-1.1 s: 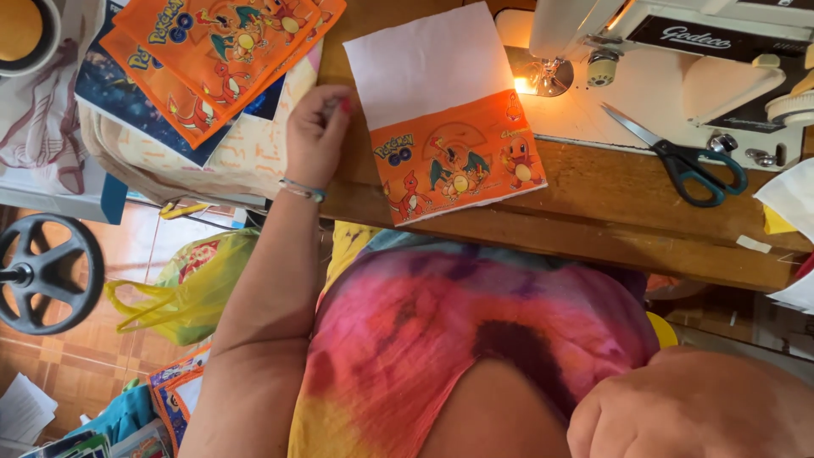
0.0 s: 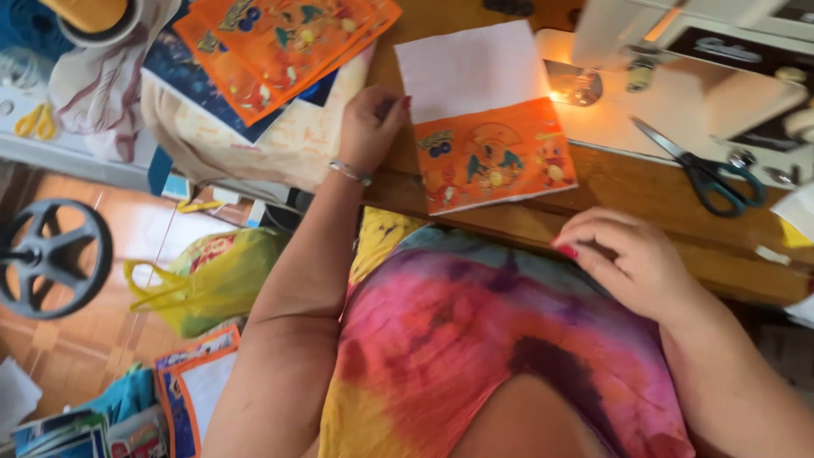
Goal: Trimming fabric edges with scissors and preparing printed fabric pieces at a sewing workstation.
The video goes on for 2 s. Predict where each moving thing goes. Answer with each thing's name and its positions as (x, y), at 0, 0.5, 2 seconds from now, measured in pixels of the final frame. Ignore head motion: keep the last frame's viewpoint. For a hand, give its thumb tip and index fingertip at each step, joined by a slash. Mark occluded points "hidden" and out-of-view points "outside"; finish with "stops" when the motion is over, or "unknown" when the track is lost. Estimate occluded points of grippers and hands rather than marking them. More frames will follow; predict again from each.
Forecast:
left hand: (404, 102)/(400, 107) (467, 229)/(511, 210) (434, 116)/(435, 106)
right hand: (572, 244)/(557, 243) (491, 121)/(483, 118) (464, 114)/(462, 105)

